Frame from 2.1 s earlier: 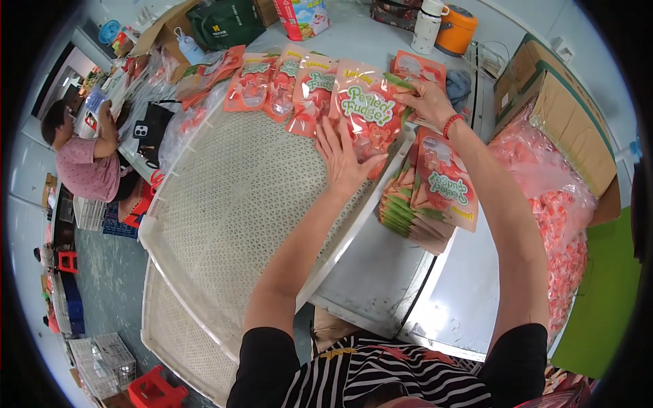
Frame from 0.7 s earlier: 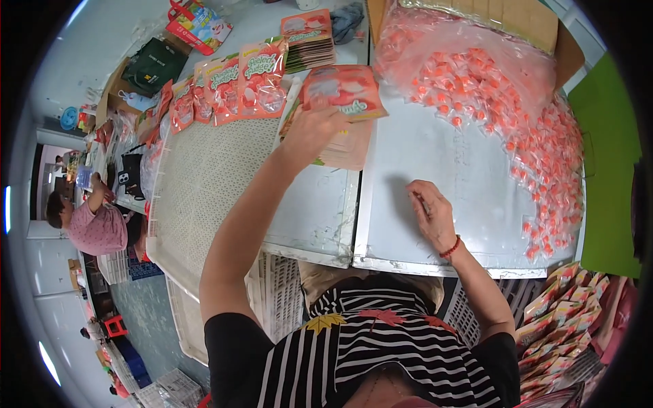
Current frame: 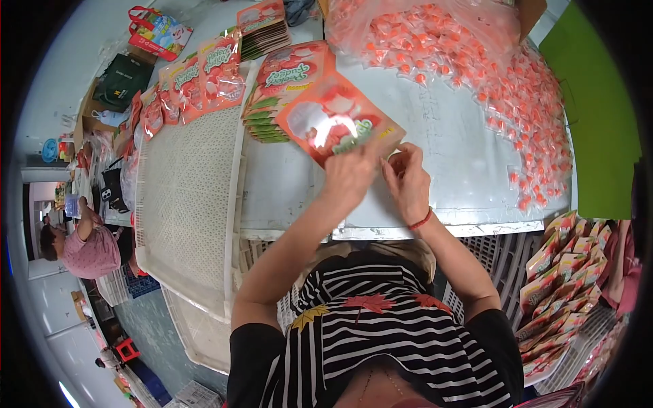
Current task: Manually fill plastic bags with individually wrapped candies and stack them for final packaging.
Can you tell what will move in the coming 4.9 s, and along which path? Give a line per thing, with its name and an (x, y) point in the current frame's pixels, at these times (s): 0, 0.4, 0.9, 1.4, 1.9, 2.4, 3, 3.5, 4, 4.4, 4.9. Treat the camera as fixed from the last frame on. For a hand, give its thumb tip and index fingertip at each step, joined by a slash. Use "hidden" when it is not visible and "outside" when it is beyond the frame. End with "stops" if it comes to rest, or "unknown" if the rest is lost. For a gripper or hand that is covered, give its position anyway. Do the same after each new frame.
orange Peeled Fudge pouch: (337, 122) (357, 139) (386, 170) (365, 199) (356, 196) (322, 181) (300, 186) (288, 180) (278, 188) (273, 189) (277, 183)
left hand: (372, 155)/(371, 145) (391, 182)/(400, 161) (421, 234)/(431, 176) (399, 219)/(414, 188) (383, 203)/(405, 181) (361, 191)/(362, 158) (331, 194)/(298, 153) (313, 187)/(273, 149) (300, 192)/(259, 157) (297, 193)/(256, 157) (301, 188)/(261, 151)
right hand: (387, 161)/(393, 158) (399, 163)/(386, 163) (403, 154)/(384, 148) (386, 195)/(371, 184) (376, 196)/(360, 186) (385, 193)/(378, 190) (378, 85)/(381, 70) (412, 135)/(410, 115) (427, 119)/(419, 112) (381, 129)/(373, 123) (413, 174)/(419, 135)

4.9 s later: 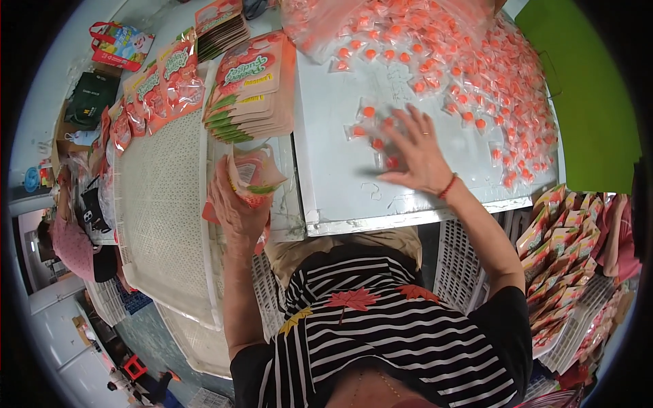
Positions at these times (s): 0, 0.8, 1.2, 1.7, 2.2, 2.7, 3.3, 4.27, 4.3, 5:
orange Peeled Fudge pouch: (245, 186) (241, 190) (240, 187) (240, 184) (245, 184) (246, 185) (248, 188) (266, 173) (265, 174) (282, 163)
handful of wrapped orange candies: (377, 138) (348, 176) stops
left hand: (270, 187)/(223, 156) (265, 192)/(220, 162) (263, 191)/(217, 160) (263, 188)/(217, 157) (267, 187)/(220, 157) (272, 187)/(225, 158) (272, 192)/(227, 160) (287, 178)/(243, 143) (287, 179)/(243, 144) (323, 169)/(298, 123)
right hand: (386, 159)/(389, 118) (397, 69)/(404, 51) (434, 62)/(419, 57) (440, 70)/(427, 69) (389, 103)/(387, 86) (371, 116)/(367, 112) (363, 56)/(358, 52) (387, 109)/(381, 96) (393, 107)/(386, 94) (359, 135)/(361, 120)

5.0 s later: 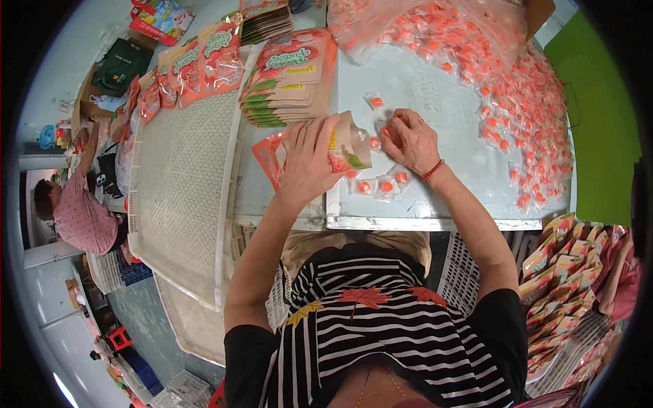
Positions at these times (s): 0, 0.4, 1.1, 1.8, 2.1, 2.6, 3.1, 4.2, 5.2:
orange Peeled Fudge pouch: (311, 153) (307, 148) (309, 146) (325, 153) (332, 151) (316, 151) (265, 146) (280, 160) (310, 138)
handful of wrapped orange candies: (388, 137) (374, 130) (372, 136) (360, 124) (360, 120) hidden hidden hidden hidden
handful of wrapped orange candies: (382, 185) (382, 185) (382, 185) (382, 185) (382, 185) (382, 185) (382, 185) (396, 142) (302, 128)
left hand: (349, 165)/(333, 117) (348, 163)/(339, 111) (351, 161)/(337, 109) (367, 162)/(348, 105) (367, 162)/(341, 103) (357, 149)/(317, 93) (300, 152)/(242, 118) (317, 164)/(253, 123) (338, 146)/(279, 105)
right hand: (386, 138)/(390, 125) (373, 131)/(375, 116) (369, 139)/(372, 130) (358, 117)/(361, 116) (361, 79)/(360, 92) (321, 116)/(315, 97) (357, 131)/(357, 120) (378, 136)/(385, 122) (370, 98)/(361, 94)

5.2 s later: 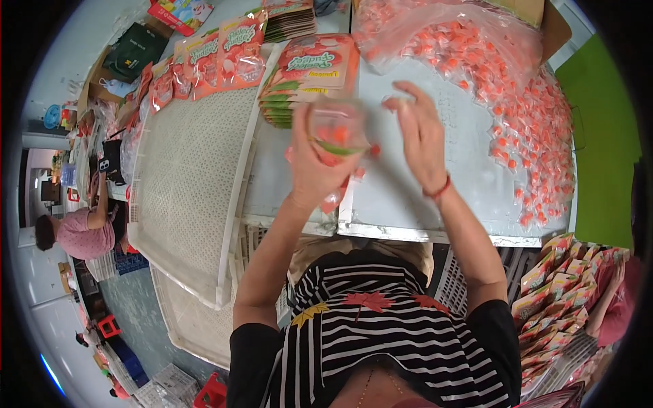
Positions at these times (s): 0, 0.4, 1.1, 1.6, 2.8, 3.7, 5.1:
orange Peeled Fudge pouch: (333, 143) (261, 162) (290, 158) (350, 165) (347, 157) (346, 184) (295, 176)
handful of wrapped orange candies: (367, 160) (367, 160) (353, 180) (408, 117) hidden hidden hidden
left hand: (359, 153)/(306, 106) (299, 159)/(229, 133) (323, 161)/(259, 124) (360, 168)/(325, 117) (393, 163)/(355, 111) (338, 131)/(343, 146) (294, 139)/(299, 135)
right hand: (397, 110)/(386, 105) (351, 151)/(355, 131) (339, 190)/(348, 158) (396, 118)/(397, 113) (337, 147)/(352, 132) (376, 196)/(395, 182) (354, 164)/(369, 155)

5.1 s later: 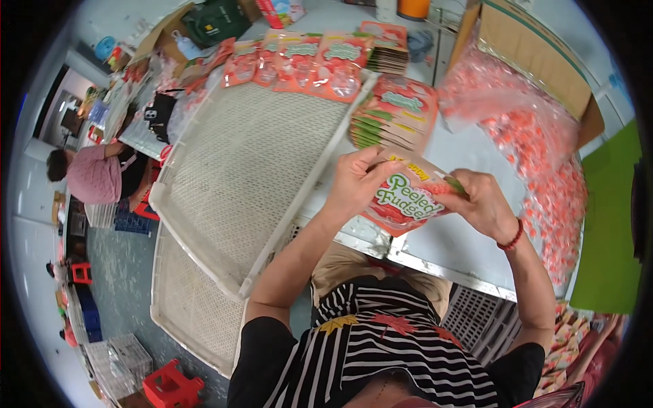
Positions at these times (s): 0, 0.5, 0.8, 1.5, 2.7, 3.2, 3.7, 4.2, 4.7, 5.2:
orange Peeled Fudge pouch: (406, 194) (345, 131) (301, 107) (237, 70) stops
orange Peeled Fudge pouch: (403, 100) (403, 100) (403, 100) (403, 100) (403, 100) (404, 99) (415, 99) (385, 88) (414, 100) (447, 157)
orange Peeled Fudge pouch: hidden hidden hidden hidden hidden hidden hidden (410, 111) (380, 91) (396, 111)
left hand: (393, 163)/(396, 161) (384, 172)/(314, 121) (323, 136)/(284, 116) (254, 66)/(226, 77) (318, 76)/(310, 63) (380, 121)/(393, 113) (399, 115)/(398, 114) (393, 120)/(389, 117) (416, 137)/(407, 133) (438, 199)/(435, 191)
right hand: (437, 199)/(448, 196) (372, 131)/(368, 123) (311, 118)/(308, 112) (388, 197)/(386, 195) (389, 225)/(389, 217) (417, 250)/(417, 242) (433, 225)/(430, 218) (426, 240)/(426, 234) (434, 228)/(432, 223) (451, 210)/(448, 211)

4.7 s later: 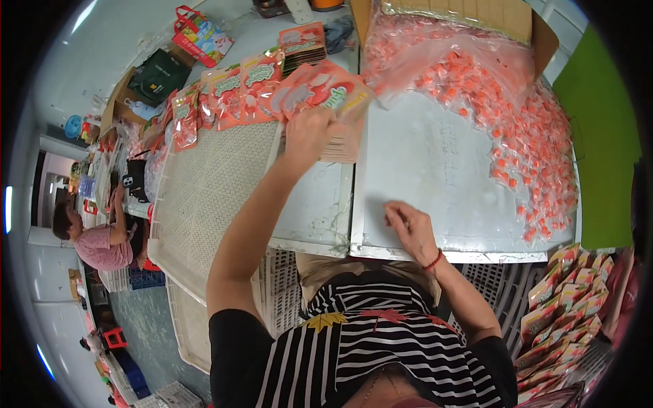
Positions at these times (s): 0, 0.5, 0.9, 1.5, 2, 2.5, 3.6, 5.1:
orange Peeled Fudge pouch: (329, 94) (379, 137) (391, 150) (368, 166) (385, 218) (362, 206) (319, 195) (321, 196)
orange Peeled Fudge pouch: (292, 100) (315, 112) stops
left hand: (341, 130)/(332, 129) (380, 183)/(374, 176) (392, 184)/(397, 167) (407, 211)/(417, 188) (408, 262)/(428, 206) (381, 222)/(388, 188) (326, 201)/(311, 166) (330, 201)/(313, 167)
right hand: (388, 213)/(387, 208) (403, 188)/(402, 190) (408, 200)/(409, 196) (411, 188)/(395, 182) (397, 208)/(386, 188) (415, 218)/(405, 210) (495, 181)/(499, 170) (506, 188)/(512, 177)

